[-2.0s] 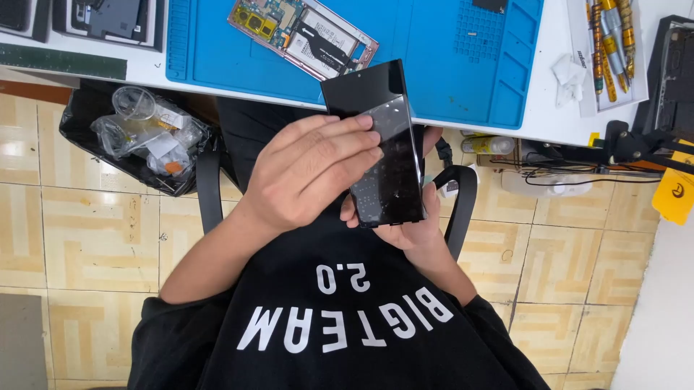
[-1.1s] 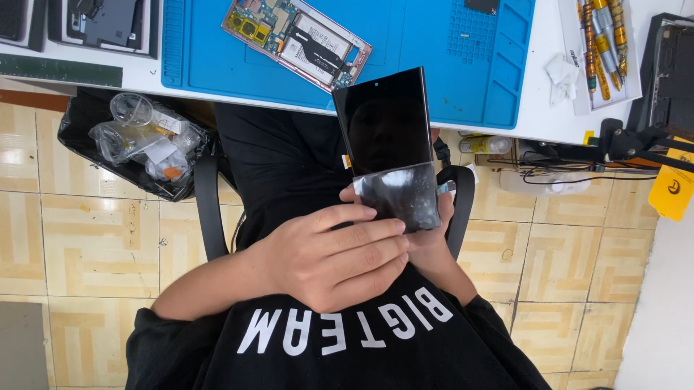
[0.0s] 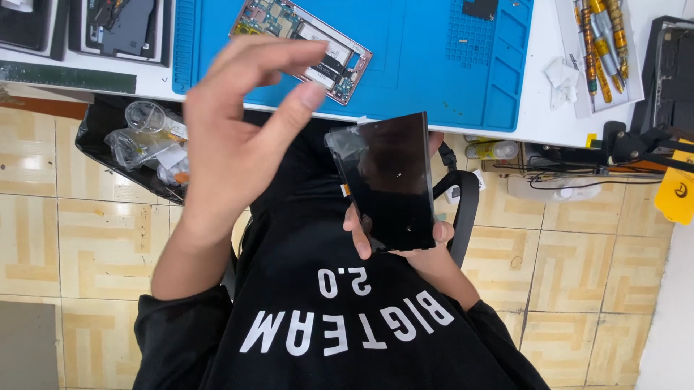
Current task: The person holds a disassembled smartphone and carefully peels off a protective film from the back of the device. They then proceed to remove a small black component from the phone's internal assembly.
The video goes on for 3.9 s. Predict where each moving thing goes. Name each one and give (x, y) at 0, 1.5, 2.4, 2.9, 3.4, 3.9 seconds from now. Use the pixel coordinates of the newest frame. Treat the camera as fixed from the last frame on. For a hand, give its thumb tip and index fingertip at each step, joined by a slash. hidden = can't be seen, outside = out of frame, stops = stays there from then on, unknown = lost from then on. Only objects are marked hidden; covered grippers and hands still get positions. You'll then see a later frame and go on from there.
phone display panel with copper back: (387, 182) (381, 149) (389, 156) (391, 148) (416, 134) (427, 128)
clear protective film: (385, 179) (403, 140) (396, 208) (399, 202) (428, 189) (425, 215)
left hand: (322, 85)/(321, 52) (392, 149)/(390, 147) (375, 221)/(380, 188) (424, 267)/(422, 217) (410, 220)/(410, 223) (402, 261)/(407, 256)
right hand: (436, 211)/(373, 157) (430, 167)/(360, 163) (405, 212)/(373, 208) (401, 208)/(379, 191) (471, 166)/(382, 161) (476, 158)/(379, 166)

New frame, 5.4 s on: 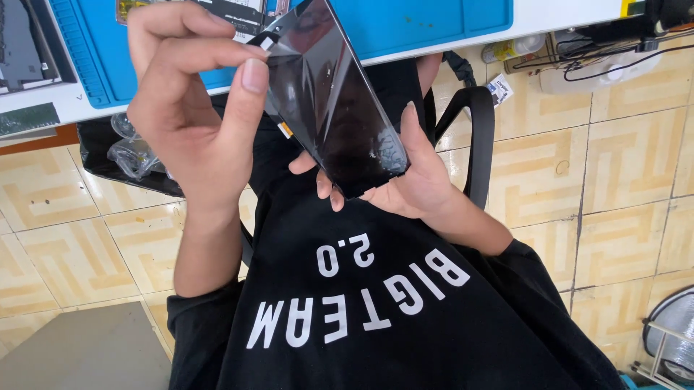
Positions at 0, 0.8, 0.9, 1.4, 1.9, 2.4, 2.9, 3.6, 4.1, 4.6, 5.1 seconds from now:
phone display panel with copper back: (336, 100) (328, 91) (327, 88) (325, 98) (324, 94) (317, 112) (309, 128) (290, 121) (319, 120) (327, 119) (319, 138)
clear protective film: (325, 92) (360, 186) (363, 194) (328, 230) (324, 214) (317, 112) (309, 128) hidden hidden hidden hidden
blue-tinted protective film: hidden hidden hidden hidden hidden hidden hidden (278, 109) (309, 104) (320, 101) (312, 134)
left hand: (257, 57)/(255, 56) (342, 246)/(345, 238) (344, 259)/(346, 248) (262, 280)/(273, 283) (252, 233)/(255, 227) (290, 173)/(150, 97) (225, 133)/(120, 80) (268, 132)/(268, 91) (291, 135)/(170, 37) (323, 135)/(313, 111) (293, 96)/(285, 33)
right hand: (412, 109)/(305, 121) (409, 107)/(331, 172) (408, 104)/(327, 139) (405, 116)/(312, 138) (404, 114)/(313, 138) (418, 108)/(311, 143) (382, 172)/(306, 140) (350, 158)/(332, 91) (377, 131)/(311, 127) (382, 152)/(331, 129) (372, 164)/(310, 153)

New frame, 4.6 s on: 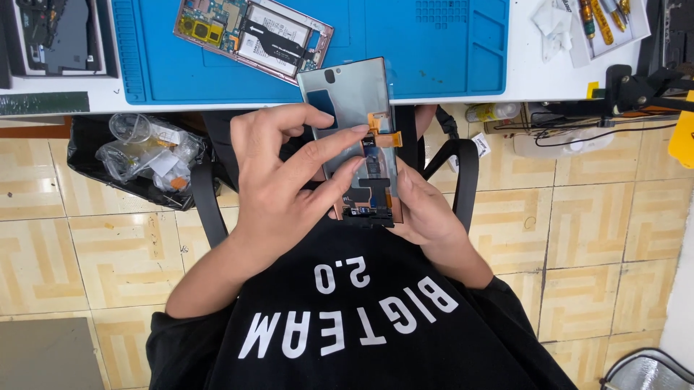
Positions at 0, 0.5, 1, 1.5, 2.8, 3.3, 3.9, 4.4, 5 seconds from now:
phone display panel with copper back: (354, 141) (348, 154) (357, 142) (369, 121) (397, 5) (402, 9) (407, 11) (418, 18) (422, 13)
blue-tinted protective film: (350, 125) (343, 150) (346, 139) (362, 120) outside outside outside outside outside
left hand: (360, 149)/(359, 128) (349, 112)/(358, 63) (358, 106)/(357, 106) (361, 113)/(372, 74) outside outside outside (381, 6)/outside outside
right hand: (400, 174)/(353, 151) (396, 180)/(334, 168) (410, 151)/(338, 157) (417, 144)/(360, 138) (449, 25)/(373, 36) (452, 31)/(380, 44) (457, 32)/(377, 44) (474, 48)/(392, 59) (472, 48)/(400, 46)

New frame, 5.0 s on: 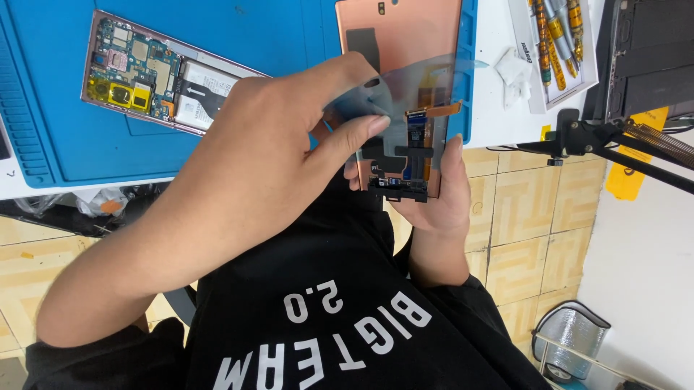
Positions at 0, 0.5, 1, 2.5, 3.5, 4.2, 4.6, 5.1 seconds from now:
phone display panel with copper back: (401, 92) (398, 90) (397, 95) (399, 106) (387, 113) (410, 125) (416, 129) (419, 132)
blue-tinted protective film: (399, 106) (391, 101) (396, 91) (408, 179) (385, 192) (374, 203) (370, 209) (372, 209)
left hand: (380, 124)/(376, 93) (383, 128)/(376, 87) (401, 142)/(408, 72) (415, 205)/(421, 182) (429, 213)/(427, 202) (407, 207)/(413, 213) (395, 214)/(399, 217) (397, 215)/(403, 216)
right hand: (456, 138)/(377, 121) (458, 139)/(377, 120) (457, 135)/(389, 110) (461, 142)/(394, 128) (454, 142)/(386, 114) (472, 178)/(405, 120) (478, 196)/(408, 129) (482, 206)/(413, 134)

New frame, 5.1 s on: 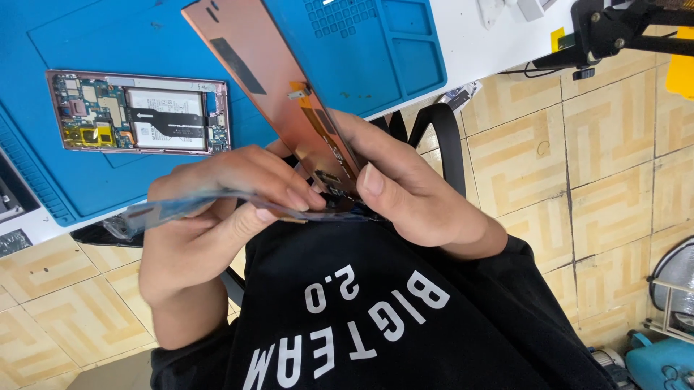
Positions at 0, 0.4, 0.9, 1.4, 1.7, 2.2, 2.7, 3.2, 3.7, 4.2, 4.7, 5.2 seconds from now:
phone display panel with copper back: (287, 108) (289, 118) (256, 100) (237, 71) (238, 54) (220, 45) (225, 48) (233, 51) (238, 52) (243, 53) (240, 49) (238, 46)
blue-tinted protective film: (244, 204) (234, 134) (193, 119) (204, 78) (206, 52) (213, 38) (219, 44) (213, 44) (228, 44) (236, 47) (223, 45) (221, 41)
left hand: (271, 205)/(296, 202) (276, 167)/(202, 222) (227, 140)/(243, 90) (230, 86)/(226, 51) (211, 57)/(200, 9) (217, 43)/outside (221, 47)/(197, 6) (218, 47)/outside (255, 104)/outside (259, 103)/(212, 2) (276, 106)/(177, 2) (221, 59)/(201, 1)
right hand: (366, 175)/(309, 107) (342, 168)/(292, 136) (317, 125)/(273, 88) (288, 80)/(263, 63) (289, 70)/(283, 31) (290, 63)/(284, 50) (286, 179)/(303, 110) (290, 142)/(292, 108) (290, 141)/(296, 103) stops

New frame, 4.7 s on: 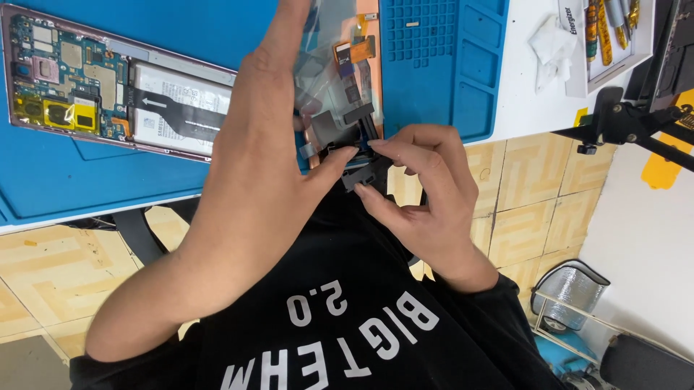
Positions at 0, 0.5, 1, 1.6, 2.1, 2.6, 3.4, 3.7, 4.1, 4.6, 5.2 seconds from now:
blue-tinted protective film: (329, 67) (333, 64) (330, 62) (314, 51) (333, 47) (330, 50) (344, 57) (348, 58) (341, 60) stops
left hand: (357, 143)/(303, 5) (325, 85)/(327, 10) (325, 85)/(349, 25) (323, 70)/outside (340, 72)/outside (343, 69)/outside (356, 123)/outside (342, 133)/outside (347, 136)/(329, 9) (348, 136)/(318, 13) (352, 137)/(331, 28)
right hand: (358, 178)/(377, 145) (355, 179)/(378, 145) (359, 177)/(380, 142) (357, 182)/(379, 142) (357, 181)/(380, 142) (357, 182)/(379, 142) (382, 133)/(392, 119) (376, 144)/(386, 122) (375, 148)/(385, 122) (360, 130)/(379, 98) (367, 134)/(369, 101)

